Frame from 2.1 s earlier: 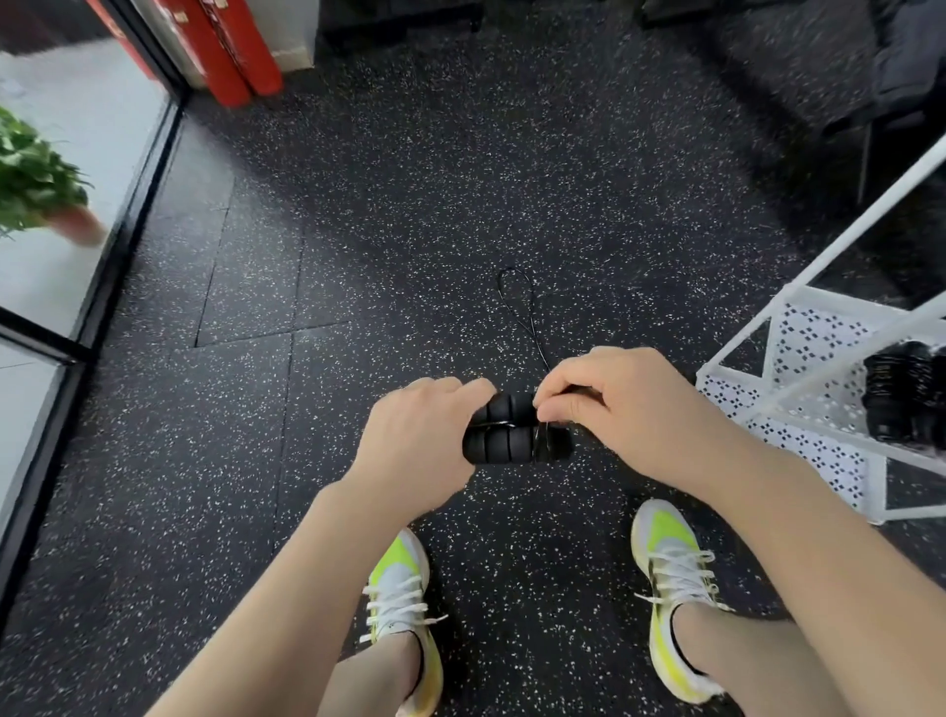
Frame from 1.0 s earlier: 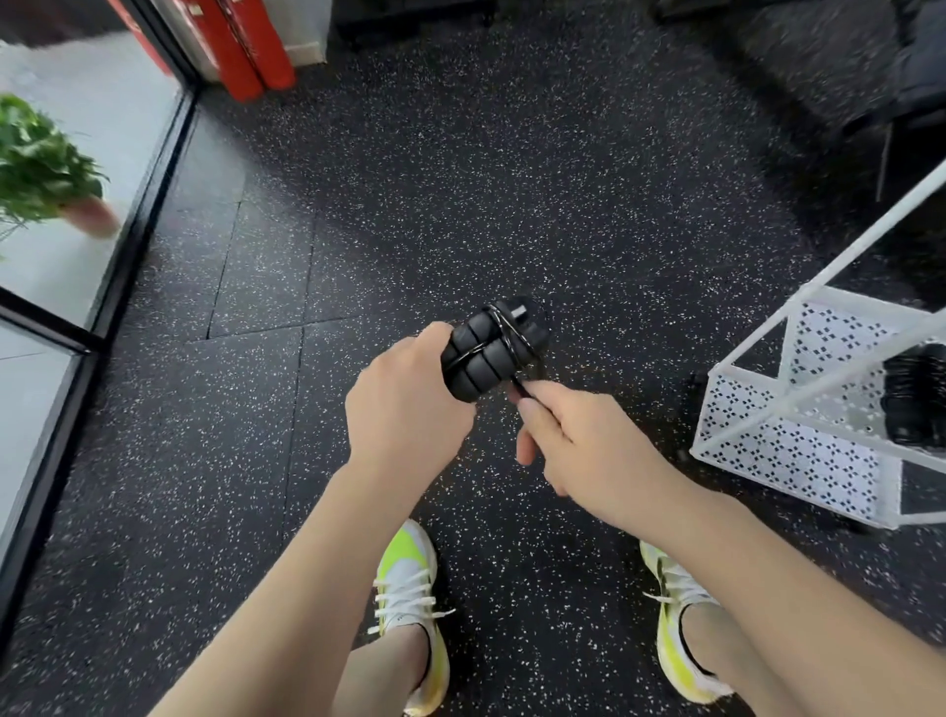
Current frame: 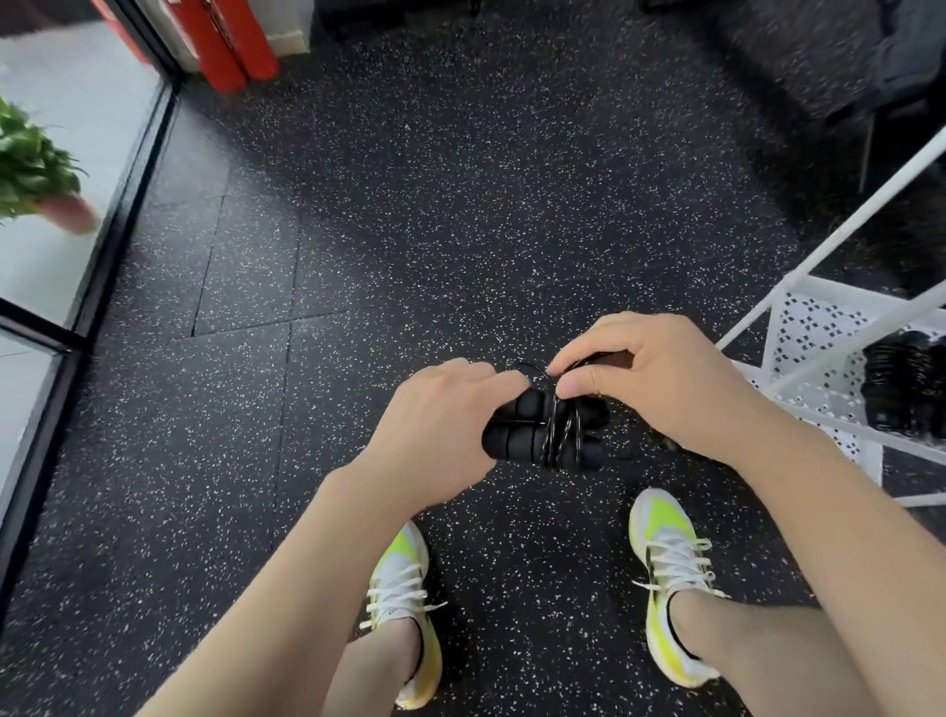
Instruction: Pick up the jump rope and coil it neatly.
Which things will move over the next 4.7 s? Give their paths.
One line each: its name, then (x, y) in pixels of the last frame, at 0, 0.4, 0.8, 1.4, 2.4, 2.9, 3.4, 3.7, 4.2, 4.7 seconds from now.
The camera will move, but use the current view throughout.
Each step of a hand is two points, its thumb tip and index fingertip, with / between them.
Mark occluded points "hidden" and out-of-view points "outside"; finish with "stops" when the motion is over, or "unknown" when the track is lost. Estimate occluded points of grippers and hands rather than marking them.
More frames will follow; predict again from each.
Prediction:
black jump rope: (535, 430) (540, 391) (500, 342) (470, 356) (551, 438) (555, 373) (502, 329) (483, 344) (509, 391) (570, 437)
left hand: (493, 426)/(509, 403) (498, 403)/(521, 359) (466, 369)/(471, 330) (436, 379)/(437, 342) (515, 427)/(523, 416) (528, 407)/(537, 351) (500, 368)/(483, 337) (464, 376)/(447, 349) (494, 411)/(491, 365) (536, 438)/(540, 419)
right hand: (557, 384)/(550, 377) (561, 355)/(545, 360) (524, 370)/(521, 413) (499, 411)/(501, 423) (558, 390)/(549, 390) (559, 350)/(541, 339) (527, 368)/(512, 391) (503, 408)/(516, 434) (528, 386)/(522, 379) (562, 402)/(561, 396)

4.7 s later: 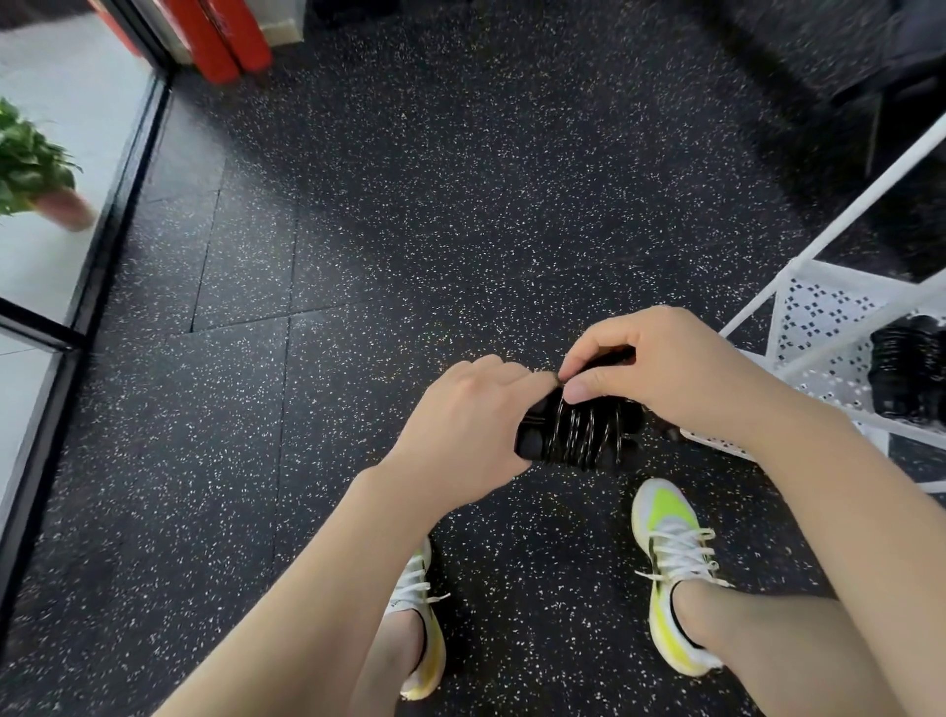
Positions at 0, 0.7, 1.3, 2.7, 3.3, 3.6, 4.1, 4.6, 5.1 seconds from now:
black jump rope: (569, 427) (576, 374) (518, 335) (544, 386) (547, 407) (553, 435) (546, 437) (552, 318) (508, 310)
left hand: (535, 429)/(539, 410) (544, 410)/(545, 331) (517, 395)/(486, 348) (515, 418)/(524, 350) (504, 440)/(526, 371) (499, 466)/(533, 388) (494, 469)/(526, 392) (529, 400)/(512, 311) (510, 371)/(478, 299)
right hand: (560, 392)/(560, 386) (568, 354)/(560, 362) (501, 376)/(504, 390) (542, 369)/(541, 358) (565, 363)/(553, 368) (562, 365)/(553, 368) (560, 366)/(551, 372) (549, 349)/(536, 375) (521, 380)/(514, 406)

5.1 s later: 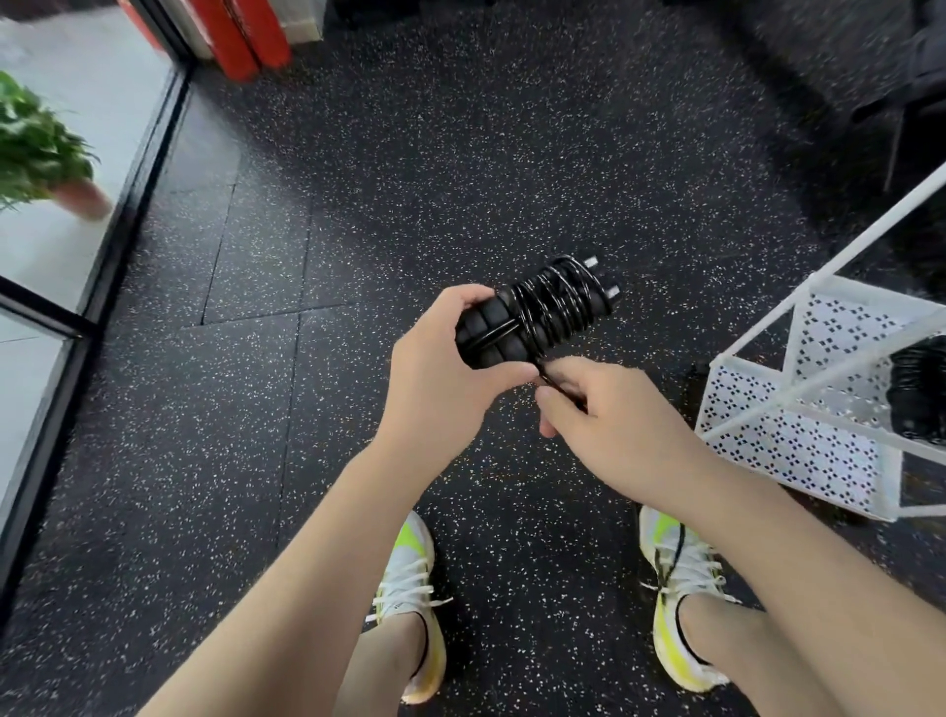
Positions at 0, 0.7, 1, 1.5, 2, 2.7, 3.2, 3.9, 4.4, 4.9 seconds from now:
black jump rope: (532, 315) (564, 395) (588, 426) (627, 376) (552, 294) (596, 301) (571, 315) (514, 300) (538, 296) (533, 304)
left hand: (532, 376)/(503, 303) (548, 444)/(550, 360) (547, 473)/(570, 386) (566, 439)/(581, 332) (552, 347)/(504, 276) (537, 342)/(548, 311) (544, 310)/(565, 351) (511, 299)/(519, 309) (518, 308)/(539, 306) (505, 306)/(538, 311)
right hand: (543, 386)/(536, 412) (560, 380)/(576, 362) (581, 375)/(586, 363) (596, 368)/(576, 366) (544, 358)/(535, 393) (551, 316)/(557, 362) (524, 342)/(541, 406) (550, 385)/(530, 361) (589, 327)/(588, 318) (562, 341)/(555, 331)

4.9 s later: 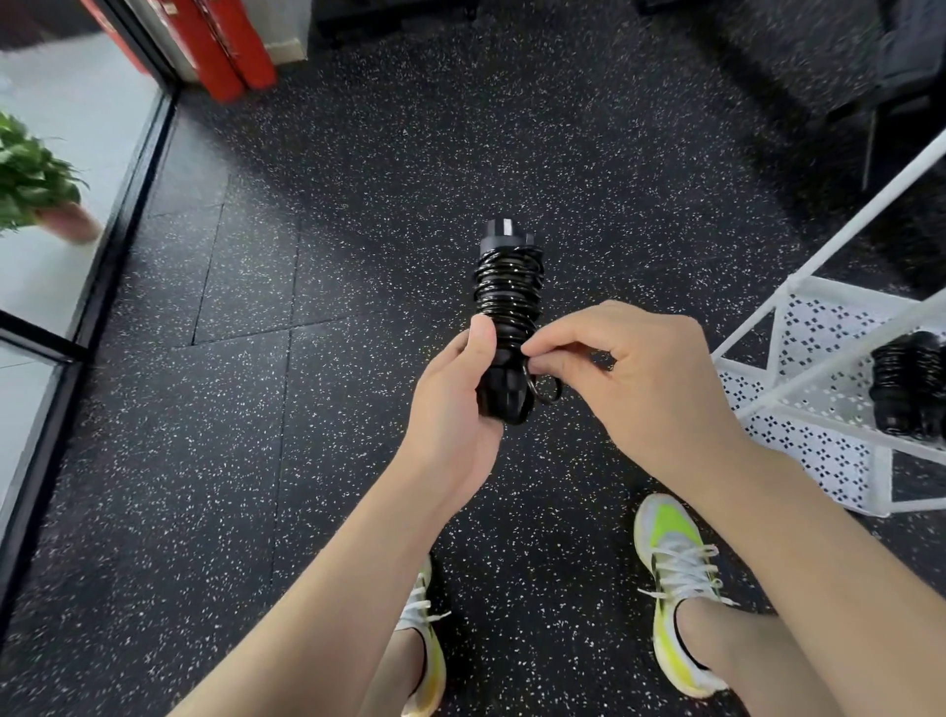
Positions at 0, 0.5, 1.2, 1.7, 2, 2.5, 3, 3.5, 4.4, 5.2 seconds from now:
black jump rope: (508, 319) (514, 319) (528, 328) (538, 333) (552, 330) (549, 330) (536, 326) (541, 347) (534, 338) (546, 375)
left hand: (481, 322)/(516, 325) (485, 320)/(518, 324) (489, 333)/(544, 334) (498, 321)/(553, 350) (550, 320)/(574, 357) (550, 367)/(574, 363) (537, 359)/(550, 353) (543, 379)/(552, 367) (526, 355)/(550, 349) (535, 388)/(559, 358)
right hand: (537, 356)/(529, 347) (534, 363)/(533, 352) (534, 370)/(537, 356) (540, 378)/(550, 369) (553, 363)/(566, 354) (554, 365)/(580, 363) (566, 349)/(547, 340) (552, 358)/(547, 375) (558, 342)/(543, 313) (570, 336)/(564, 335)

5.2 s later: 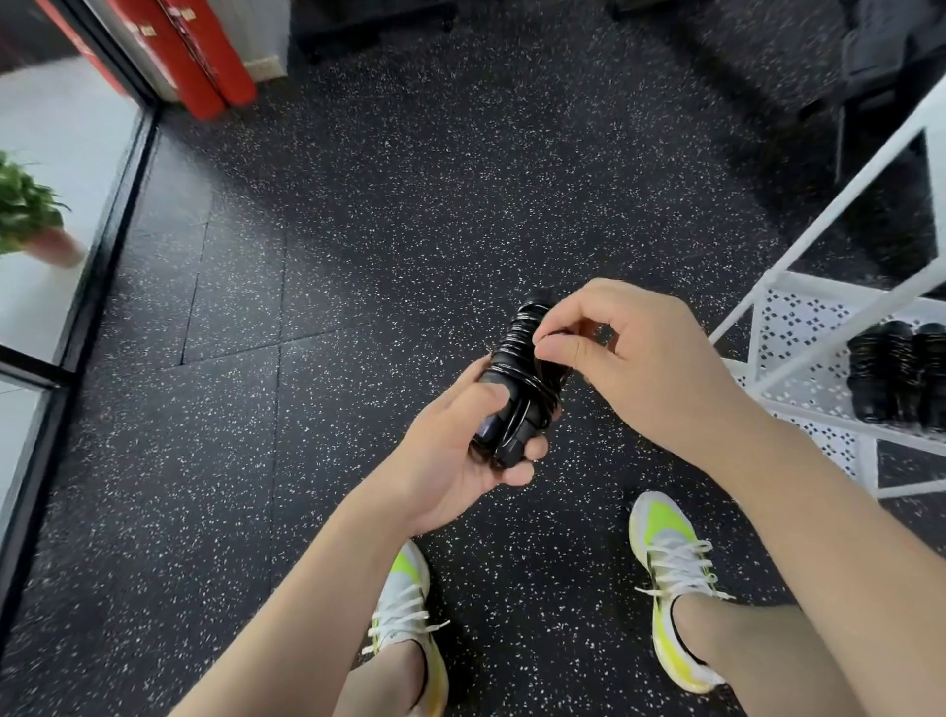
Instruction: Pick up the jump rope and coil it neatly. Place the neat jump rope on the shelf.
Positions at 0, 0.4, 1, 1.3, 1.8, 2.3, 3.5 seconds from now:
black jump rope: (520, 384) (546, 406) (664, 402) (896, 445) outside (874, 342) outside
left hand: (514, 396)/(537, 365) (538, 406)/(557, 387) (622, 410)/(635, 381) (821, 465)/(777, 381) (884, 400)/(864, 372) (829, 376)/(801, 337) outside
right hand: (543, 345)/(538, 344) (531, 342)/(529, 340) (652, 359)/(655, 351) (839, 406)/(854, 384) (938, 417)/(933, 386) (880, 412)/(858, 380) outside

